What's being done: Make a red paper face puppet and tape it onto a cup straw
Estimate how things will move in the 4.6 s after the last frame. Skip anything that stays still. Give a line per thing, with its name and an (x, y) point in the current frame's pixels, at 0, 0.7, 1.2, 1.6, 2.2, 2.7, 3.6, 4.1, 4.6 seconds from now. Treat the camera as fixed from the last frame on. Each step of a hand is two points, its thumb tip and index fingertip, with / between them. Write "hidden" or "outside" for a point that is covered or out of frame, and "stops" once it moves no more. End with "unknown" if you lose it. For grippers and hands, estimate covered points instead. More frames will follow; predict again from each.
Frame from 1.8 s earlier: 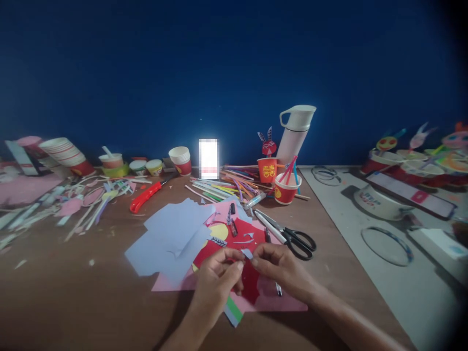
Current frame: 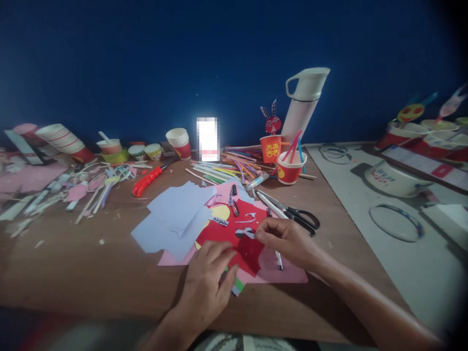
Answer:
small pale blue paper mouth cutout: (250, 235) (249, 232) (248, 237) (249, 235) (251, 232) (253, 230) (245, 243) (246, 236) (245, 239)
left hand: (233, 265)/(238, 253) (249, 274)/(244, 250) (257, 283)/(246, 250) (259, 288)/(247, 254) (256, 275)/(244, 253) (256, 290)/(246, 251) (254, 287)/(247, 254) (253, 284)/(246, 253) (241, 261)/(241, 261)

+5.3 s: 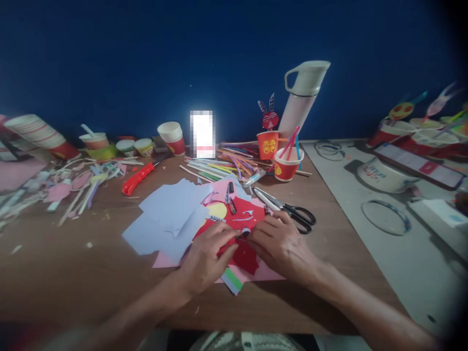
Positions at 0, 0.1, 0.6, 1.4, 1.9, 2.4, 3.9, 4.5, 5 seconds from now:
left hand: (234, 243)/(243, 236) (235, 245)/(243, 242) (232, 252)/(239, 248) (233, 252)/(238, 248) (234, 253)/(238, 249) (232, 253)/(238, 248) (233, 253)/(237, 249) (233, 253)/(238, 247) (233, 253)/(240, 246)
right hand: (251, 237)/(253, 243) (251, 237)/(255, 244) (251, 240)/(254, 248) (262, 248)/(253, 248) (274, 241)/(269, 244) (273, 209)/(268, 211) (236, 195)/(232, 199) (261, 213)/(257, 219) (282, 212)/(279, 215)

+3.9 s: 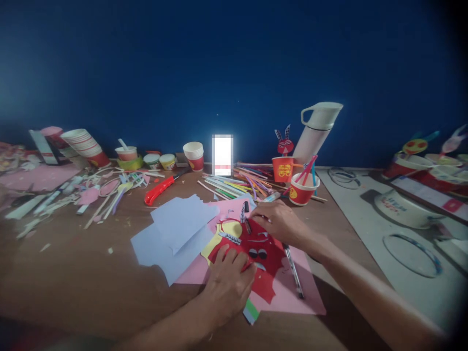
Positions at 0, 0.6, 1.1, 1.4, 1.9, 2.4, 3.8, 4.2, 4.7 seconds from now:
light blue paper sheets: (174, 236) (174, 236) (174, 236) (174, 236) (174, 236) (173, 231) (169, 207) (170, 207) (171, 220)
white marker: (291, 229) (291, 229) (291, 229) (291, 229) (291, 229) (297, 222) (349, 205) (329, 213) (319, 218)
left hand: (250, 276)/(253, 271) (250, 275)/(254, 270) (250, 275)/(258, 268) (251, 275)/(258, 264) (252, 276)/(258, 266) (209, 240)/(205, 214) (156, 215)/(161, 205) (160, 215)/(165, 204) (205, 225)/(205, 208)
right hand: (255, 215)/(250, 219) (279, 236)/(275, 241) (300, 237)/(296, 240) (296, 234)/(297, 235) (295, 234)/(298, 237) (303, 233)/(300, 237) (354, 217)/(346, 219) (340, 220)/(334, 229) (329, 223)/(326, 234)

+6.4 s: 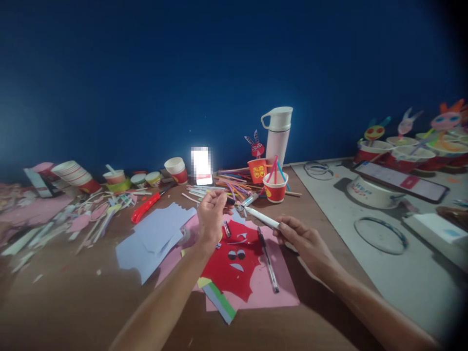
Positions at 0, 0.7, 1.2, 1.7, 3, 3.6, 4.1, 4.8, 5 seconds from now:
white marker: (263, 217) (262, 219) (263, 225) (266, 228) (271, 214) (280, 218) stops
black marker cap: (230, 202) (243, 210) (248, 216) (250, 219) (260, 210) stops
clear pen with black grip: (268, 260) (268, 260) (268, 260) (268, 260) (268, 260) (267, 248) (263, 240) stops
clear and black pen cap: (227, 230) hidden hidden hidden (224, 223) (213, 222) (232, 226) (239, 229) (241, 230)
left hand: (227, 193)/(225, 194) (239, 203)/(239, 201) (244, 208)/(248, 208) (246, 209)/(250, 211) (227, 226)/(231, 223) (213, 212)/(210, 214) (230, 221)/(228, 221) (236, 224)/(233, 223) (237, 225)/(235, 225)
right hand: (279, 225)/(275, 227) (277, 227)/(273, 230) (276, 231)/(272, 238) (274, 235)/(268, 239) (281, 222)/(280, 225) (271, 248)/(278, 257) (270, 245)/(267, 246) stops

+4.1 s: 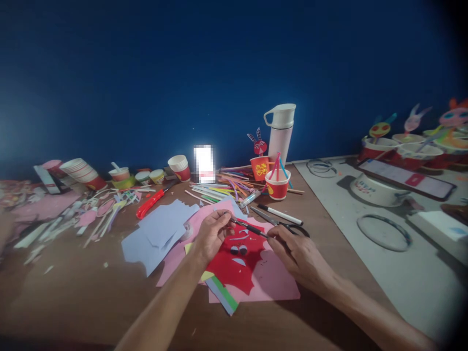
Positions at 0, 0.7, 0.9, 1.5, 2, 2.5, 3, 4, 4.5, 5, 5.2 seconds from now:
clear pen with black grip: (265, 235) (265, 235) (265, 236) (266, 239) (263, 235) (273, 219) (270, 219) hidden hidden (274, 222) (274, 222)
clear and black pen cap: (234, 221) (241, 225) (243, 225) (244, 227) (242, 224) (256, 210) (256, 211) hidden hidden (256, 211) (256, 211)
glue stick: (250, 198) (250, 198) (250, 198) (250, 198) (250, 198) (250, 198) (250, 198) (250, 198) (244, 202) (245, 239) (244, 253)
left hand: (233, 216)/(231, 216) (238, 219)/(236, 219) (239, 220)/(237, 220) (238, 219)/(237, 229) (234, 215)/(238, 221) (235, 271)/(240, 266) (248, 303)/(242, 268) (247, 306)/(242, 270) (237, 291)/(240, 268) (229, 277)/(232, 259) (236, 261)/(236, 248)
right hand: (272, 239)/(269, 241) (271, 239)/(269, 241) (271, 240)/(270, 241) (270, 244)/(274, 255) (267, 239)/(269, 247) (282, 225)/(281, 224) (280, 225)/(280, 222) (256, 212)/(254, 213) (248, 202)/(240, 197) (248, 243)/(239, 235) (246, 262)/(238, 248)

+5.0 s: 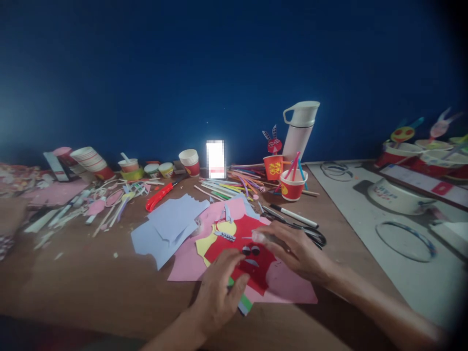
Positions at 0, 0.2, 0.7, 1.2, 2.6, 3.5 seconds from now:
glue stick: (262, 238) (261, 252) (266, 256) (276, 245) (263, 246) (264, 248)
left hand: (245, 276)/(247, 257) (255, 261)/(253, 247) (269, 257)/(264, 253) (219, 233)/(219, 240) (260, 238)/(255, 250) (263, 241)/(258, 246)
right hand: (267, 243)/(257, 234) (264, 261)/(256, 247) (267, 266)/(264, 254) (275, 249)/(279, 252) (276, 258)/(277, 270) (281, 242)/(284, 277)

